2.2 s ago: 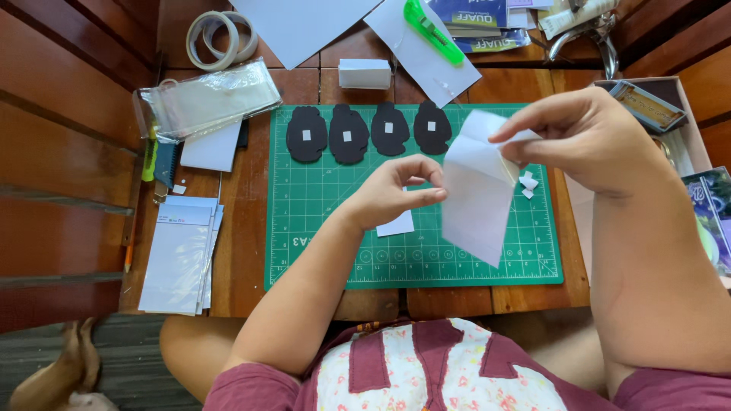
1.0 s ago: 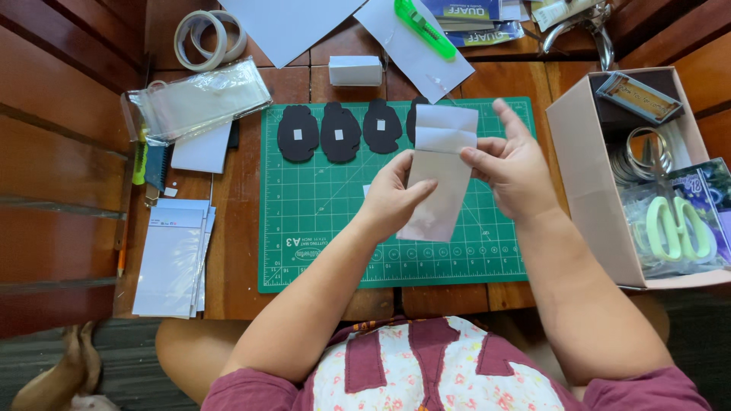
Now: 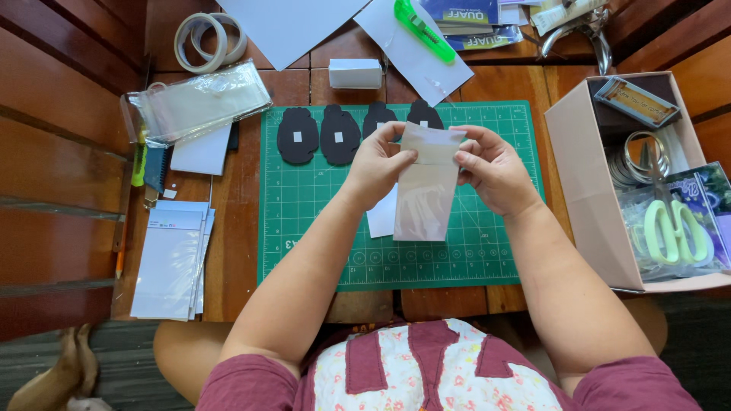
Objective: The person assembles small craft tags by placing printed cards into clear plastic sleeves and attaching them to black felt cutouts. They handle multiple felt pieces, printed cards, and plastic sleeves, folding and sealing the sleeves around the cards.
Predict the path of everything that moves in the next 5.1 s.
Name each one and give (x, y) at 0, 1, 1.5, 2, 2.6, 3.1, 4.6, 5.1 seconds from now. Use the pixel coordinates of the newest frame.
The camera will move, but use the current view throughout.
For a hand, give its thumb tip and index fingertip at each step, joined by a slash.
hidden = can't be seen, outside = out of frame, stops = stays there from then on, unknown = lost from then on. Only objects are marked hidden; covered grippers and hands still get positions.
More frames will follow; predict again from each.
clear plastic sleeve with card and folded header: (426, 185) (430, 197) (431, 195) (426, 183) (424, 172) (422, 162) stops
left hand: (417, 151)/(421, 129) (432, 167)/(432, 158) (439, 173)/(434, 131) (434, 156)/(427, 142) (426, 139)/(423, 137) (404, 127)/(413, 131) (400, 133)/(410, 142) (419, 135)/(407, 139)
right hand: (456, 154)/(456, 131) (456, 164)/(449, 150) (444, 172)/(450, 128) (439, 157)/(445, 127) (422, 142)/(434, 133) (455, 127)/(440, 128) (445, 128)/(441, 137) (421, 141)/(431, 149)

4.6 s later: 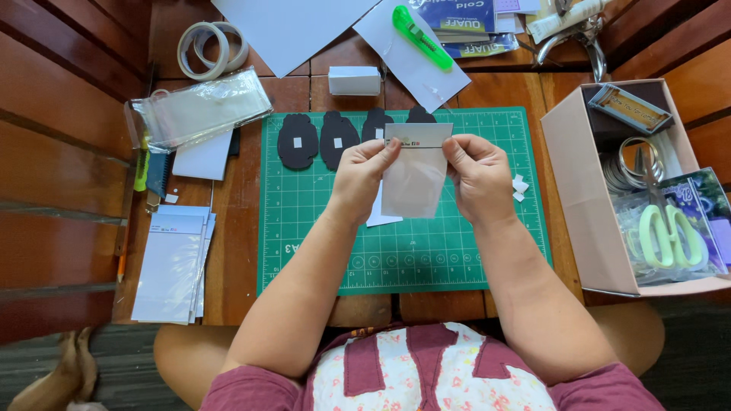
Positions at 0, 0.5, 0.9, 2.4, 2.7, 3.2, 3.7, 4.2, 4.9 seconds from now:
clear plastic sleeve with card and folded header: (416, 170) (414, 168) (417, 174) (421, 162) (200, 206) (160, 266) (166, 258) (161, 275) (161, 275)
left hand: (399, 140)/(409, 149) (417, 142)/(405, 145) (423, 141)/(414, 136) (424, 185)/(413, 168) (230, 206)/(215, 189) (150, 261)/(141, 260) (203, 261)/(156, 247) (236, 161)/(208, 155) (228, 158)/(217, 164)
right hand: (442, 135)/(438, 144) (419, 147)/(429, 155) (421, 153)/(431, 158) (485, 119)/(467, 115) (494, 170)/(485, 165) (494, 189)/(492, 184) (489, 194)/(488, 192) stops

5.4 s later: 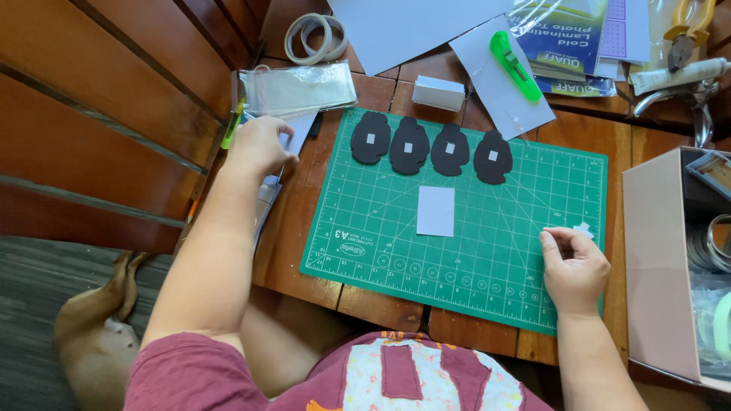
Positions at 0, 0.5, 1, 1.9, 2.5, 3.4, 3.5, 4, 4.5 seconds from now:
small white card: (435, 211) (435, 211) (435, 211) (435, 211) (435, 211) (445, 210) (445, 211) (401, 212) (403, 204)
blue printed card with white back: (297, 129) (293, 131) (294, 131) (286, 88) (531, 194) (482, 226) stops
left hand: (302, 165)/(292, 138) (292, 156)/(289, 130) (294, 159)/(289, 128) (243, 90)/(246, 86) (466, 231)/(456, 191) (438, 236)/(438, 190) (439, 235)/(435, 188) (398, 192)/(401, 191) (471, 153)/(476, 147)
right hand: (546, 234)/(546, 233) (545, 233)/(546, 232) (546, 234)/(546, 232) (547, 234)/(547, 233) (533, 207)/(554, 196) (503, 207)/(514, 185) (504, 197)/(514, 177) (475, 170)/(511, 155) (504, 152)/(510, 138)

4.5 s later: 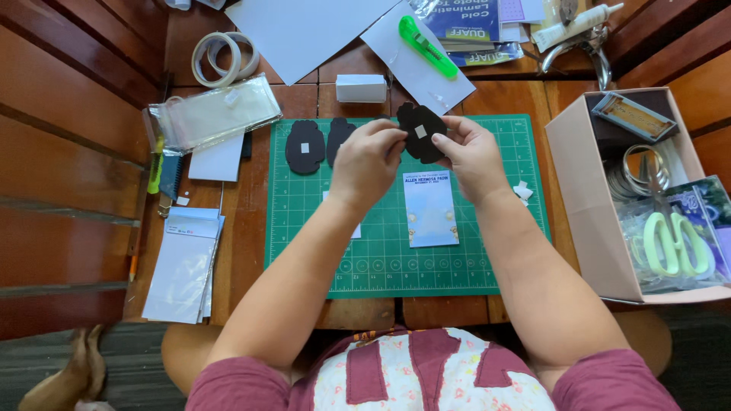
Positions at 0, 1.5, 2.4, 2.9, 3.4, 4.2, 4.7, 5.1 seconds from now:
black-backed baby face cutout: (421, 132) (436, 123) (434, 125) (437, 123) (439, 118) stops
left hand: (401, 142)/(404, 136) (432, 128)/(433, 123) (424, 129)/(428, 124) (428, 139)/(434, 127) (434, 127)/(435, 120) (430, 125)/(432, 115) stops
right hand: (433, 134)/(435, 119) (444, 135)/(445, 118) (443, 134)/(445, 119) (447, 135)/(451, 116) (440, 135)/(443, 130) (436, 131)/(438, 125) stops

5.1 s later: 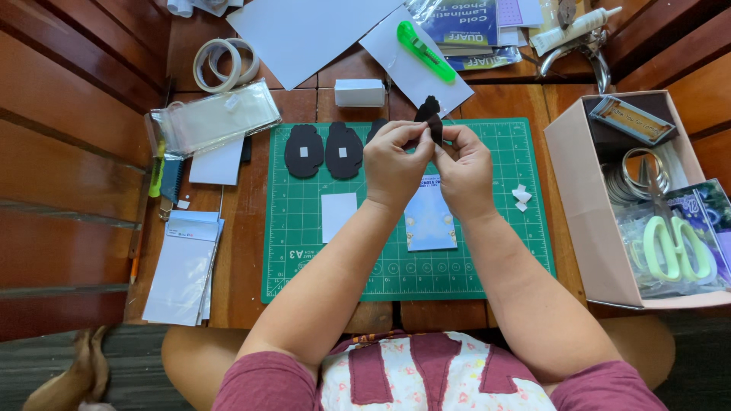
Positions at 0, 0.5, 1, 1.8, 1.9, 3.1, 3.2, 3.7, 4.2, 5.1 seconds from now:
black-backed baby face cutout: (431, 121) (430, 121) (428, 124) (429, 121) (428, 121) (424, 123) (424, 123) (611, 94) (562, 120) (490, 134)
left hand: (423, 132)/(426, 123) (423, 134)/(428, 126) (423, 135)/(425, 128) (422, 133)/(423, 127) (421, 133)/(422, 127) (418, 135)/(419, 133) (416, 136)/(417, 132) (506, 174)/(502, 185) (513, 151)/(504, 126) (480, 176)/(472, 145)
right hand: (430, 139)/(431, 132) (431, 140)/(431, 134) (430, 142)/(429, 135) (429, 140)/(428, 131) (430, 139)/(428, 130) (429, 142)/(425, 131) (427, 141)/(426, 132) (613, 116)/(626, 108) (569, 128)/(579, 125) (492, 139)/(510, 121)

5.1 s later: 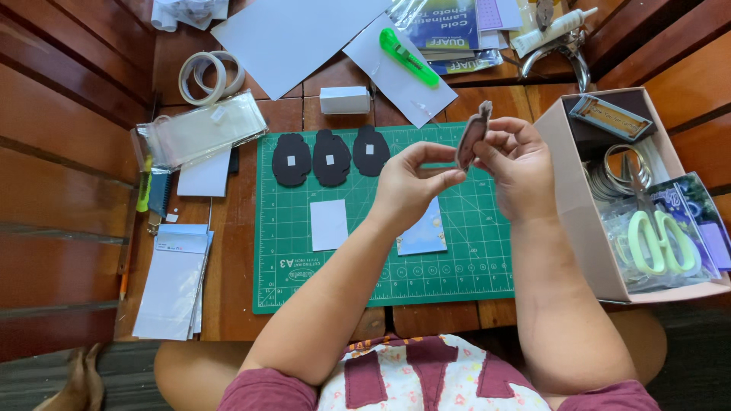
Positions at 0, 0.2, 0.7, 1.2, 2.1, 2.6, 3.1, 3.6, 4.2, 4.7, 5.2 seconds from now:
black-backed baby face cutout: (473, 137) (457, 149) (440, 161) (436, 160) (419, 208) (420, 225) stops
left hand: (465, 179)/(456, 148) (450, 168)/(442, 149) (419, 160)/(417, 169) (427, 165)/(414, 168) (414, 211)/(395, 203) (415, 228)/(396, 220) (412, 225)/(397, 214) stops
right hand: (475, 142)/(491, 123) (464, 151)/(481, 134) (448, 163)/(461, 145) (444, 161)/(456, 145) (425, 211)/(436, 190) (426, 226)/(433, 208) stops

